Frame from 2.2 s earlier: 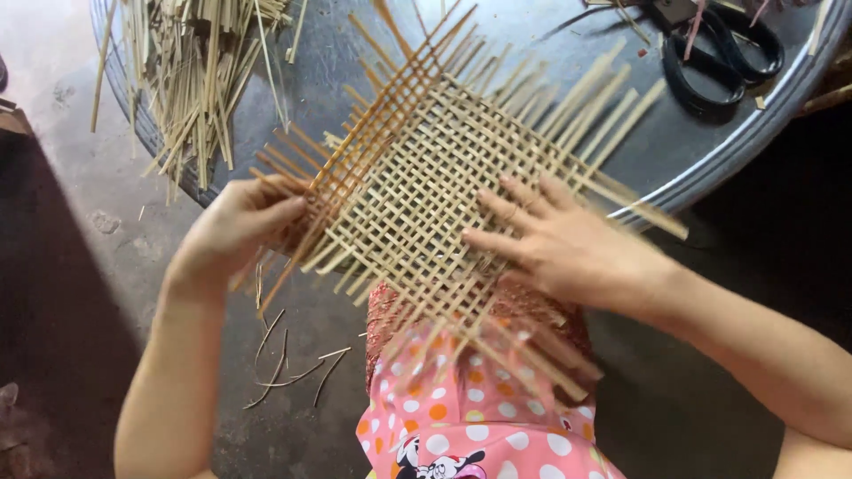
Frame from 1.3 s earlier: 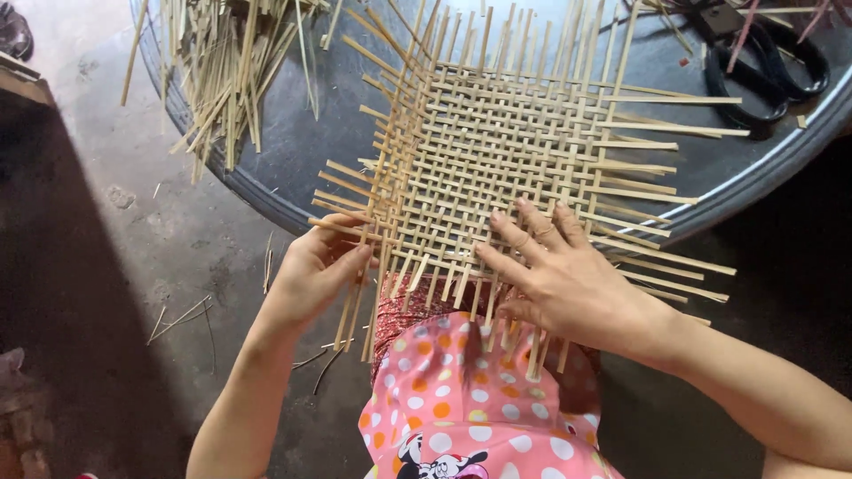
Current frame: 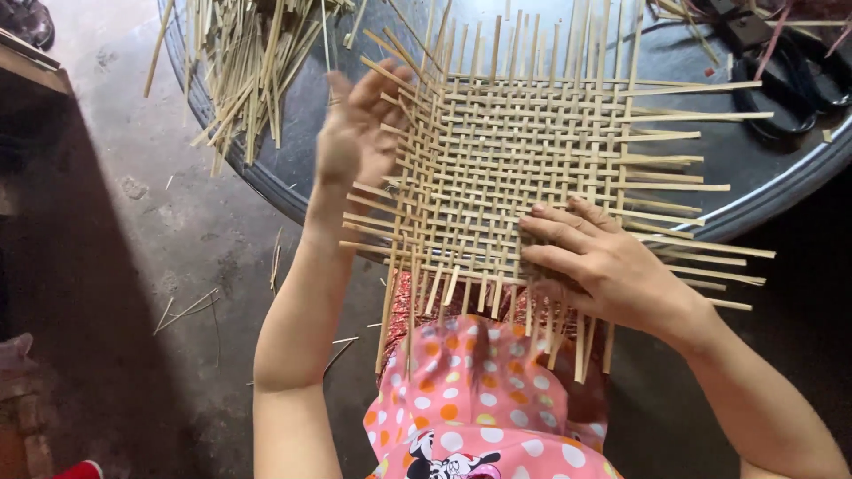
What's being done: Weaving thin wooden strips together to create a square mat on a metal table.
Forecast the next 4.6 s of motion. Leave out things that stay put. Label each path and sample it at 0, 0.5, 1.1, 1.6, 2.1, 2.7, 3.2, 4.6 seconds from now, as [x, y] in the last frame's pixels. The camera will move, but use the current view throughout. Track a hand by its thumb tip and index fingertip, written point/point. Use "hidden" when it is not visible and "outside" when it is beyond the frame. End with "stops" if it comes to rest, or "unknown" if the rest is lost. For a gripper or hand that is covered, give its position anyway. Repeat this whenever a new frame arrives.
woven bamboo strip mat: [514, 181] [531, 181] [522, 180] [524, 171] [522, 175] [527, 177] stops
left hand: [327, 75]/[393, 56] [366, 230]/[376, 144] [407, 247]/[383, 188] [432, 243]/[413, 183] [419, 245]/[423, 185] [425, 258]/[442, 183] [439, 246]/[453, 188] [472, 198]/[465, 132]
right hand: [536, 289]/[522, 255] [539, 286]/[532, 261] [541, 292]/[518, 251] [453, 106]/[409, 72] [440, 112]/[409, 61] [471, 93]/[452, 86] [482, 94]/[467, 89] [493, 87]/[476, 86]

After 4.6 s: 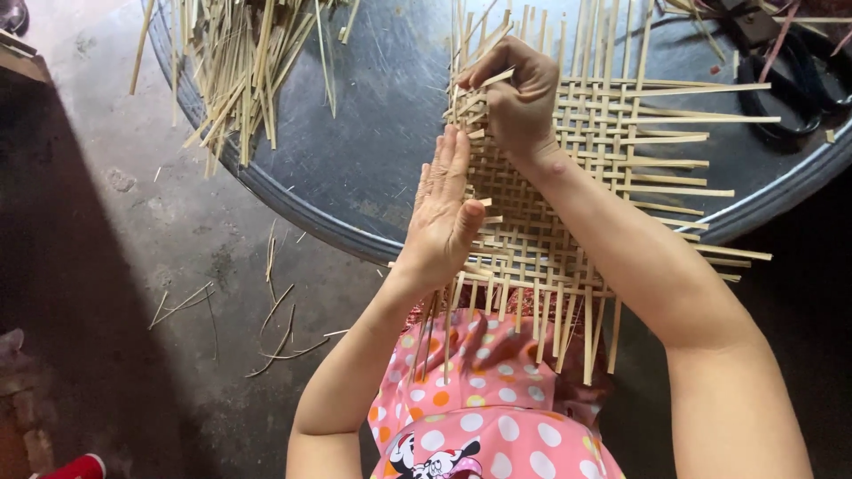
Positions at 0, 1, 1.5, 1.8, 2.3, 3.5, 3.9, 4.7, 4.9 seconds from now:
woven bamboo strip mat: [535, 184] [533, 186] [528, 182] [529, 182] [522, 170] [507, 166] [520, 186] [536, 179] [532, 176]
left hand: [476, 206]/[466, 135] [481, 154]/[462, 99] [387, 121]/[431, 98] [346, 119]/[415, 103] [349, 163]/[413, 132] [371, 184]/[373, 149] [402, 164]/[409, 136] [382, 307]/[382, 268] [414, 305]/[398, 263]
right hand: [493, 87]/[476, 87] [497, 95]/[482, 90] [484, 74]/[464, 74] [497, 12]/[477, 14] [512, 249]/[504, 186] [851, 302]/[826, 233] [712, 302]/[691, 238] [807, 296]/[784, 278] [542, 296]/[520, 283]

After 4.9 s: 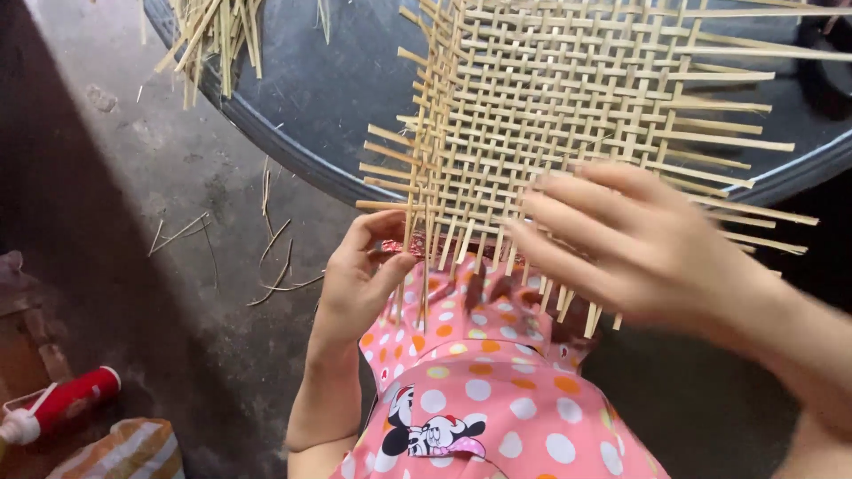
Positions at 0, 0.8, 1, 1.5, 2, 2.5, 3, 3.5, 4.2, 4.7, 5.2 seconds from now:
left hand: [415, 253]/[399, 208] [415, 217]/[411, 213] [415, 219]/[413, 211] [419, 214]/[421, 203] [423, 213]/[421, 197] [417, 203]/[419, 192] [418, 202]/[421, 192] [421, 210]/[416, 194] [422, 195]/[415, 163] [418, 197]/[411, 172] [412, 196]/[404, 167]
right hand: [551, 253]/[528, 238] [441, 177]/[422, 171] [442, 170]/[420, 168] [446, 156]/[420, 174] [454, 160]/[421, 177] [445, 169]/[410, 179] [449, 166]/[411, 177] [472, 136]/[421, 135] [450, 135]/[408, 120] [476, 111]/[427, 94] [479, 19]/outside

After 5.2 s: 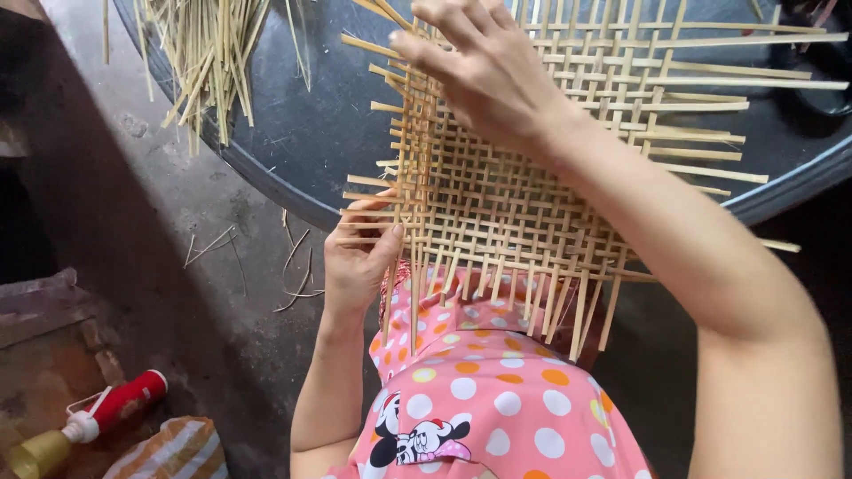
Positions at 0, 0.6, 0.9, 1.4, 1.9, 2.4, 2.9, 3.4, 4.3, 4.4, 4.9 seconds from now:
left hand: [399, 228]/[390, 200] [305, 42]/[321, 31] outside [394, 64]/[403, 25] [414, 81]/[409, 26] [416, 83]/[411, 28] [409, 30]/[411, 15] [421, 29]/outside [420, 31]/outside [419, 32]/outside [400, 57]/[406, 57]
right hand: [452, 60]/[406, 38] [466, 52]/[435, 27] [461, 61]/[424, 27] [454, 64]/[426, 44] [443, 77]/[424, 46] [438, 64]/[427, 47] [459, 39]/outside [456, 57]/[429, 9] [461, 55]/[427, 20] [459, 55]/[427, 20] [451, 48]/[431, 17]

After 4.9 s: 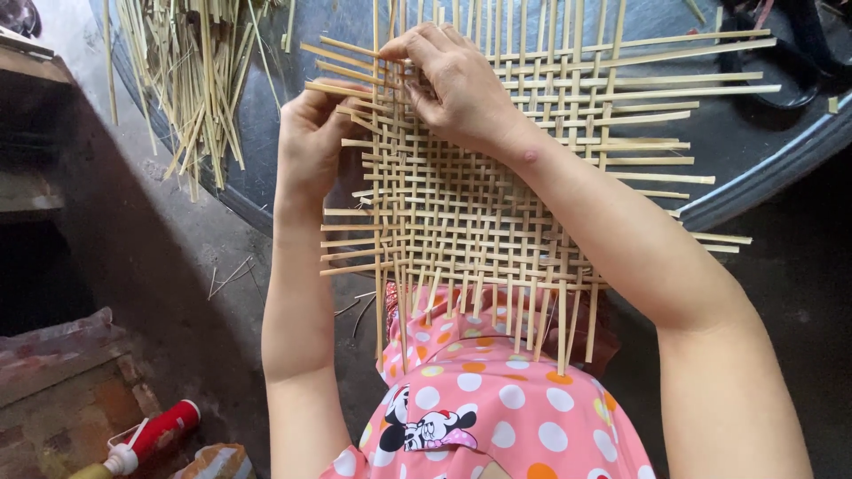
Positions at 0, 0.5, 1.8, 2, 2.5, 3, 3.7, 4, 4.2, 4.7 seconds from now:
left hand: [360, 98]/[367, 96] [355, 115]/[357, 103] [381, 292]/[377, 273] [363, 286]/[372, 270] [375, 288]/[368, 266] [384, 313]/[382, 274] [383, 276]/[382, 273] [384, 273]/[381, 271] [385, 282]/[383, 276] [384, 284]/[388, 269]
right hand: [409, 84]/[386, 58] [388, 116]/[384, 58] [414, 177]/[390, 150] [433, 292]/[418, 276] [437, 313]/[413, 310] [434, 307]/[404, 295] [426, 308]/[405, 289] stops

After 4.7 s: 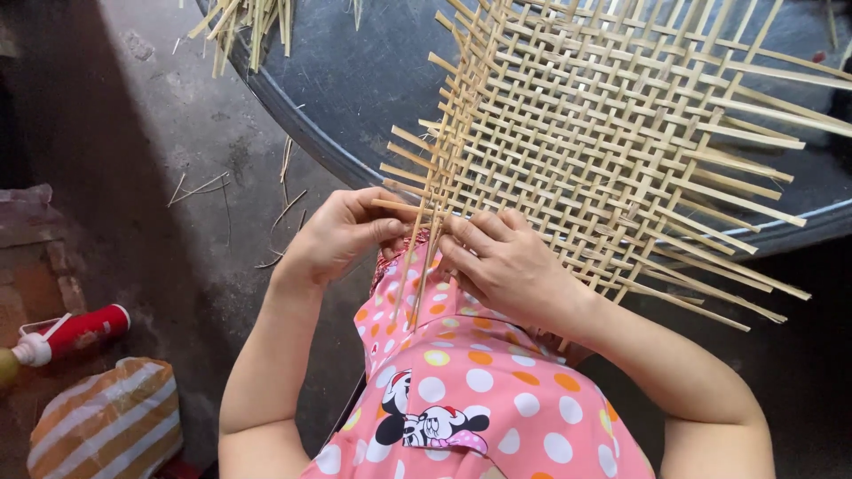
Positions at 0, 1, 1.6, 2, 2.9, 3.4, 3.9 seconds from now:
left hand: [405, 229]/[412, 215] [412, 225]/[417, 214] [405, 221]/[409, 214] [391, 245]/[377, 222] [387, 318]/[399, 285] [410, 301]/[417, 294] [361, 290]/[368, 280]
right hand: [450, 259]/[436, 238] [449, 264]/[435, 236] [452, 275]/[454, 232] [468, 268]/[477, 228] [474, 256]/[477, 231] stops

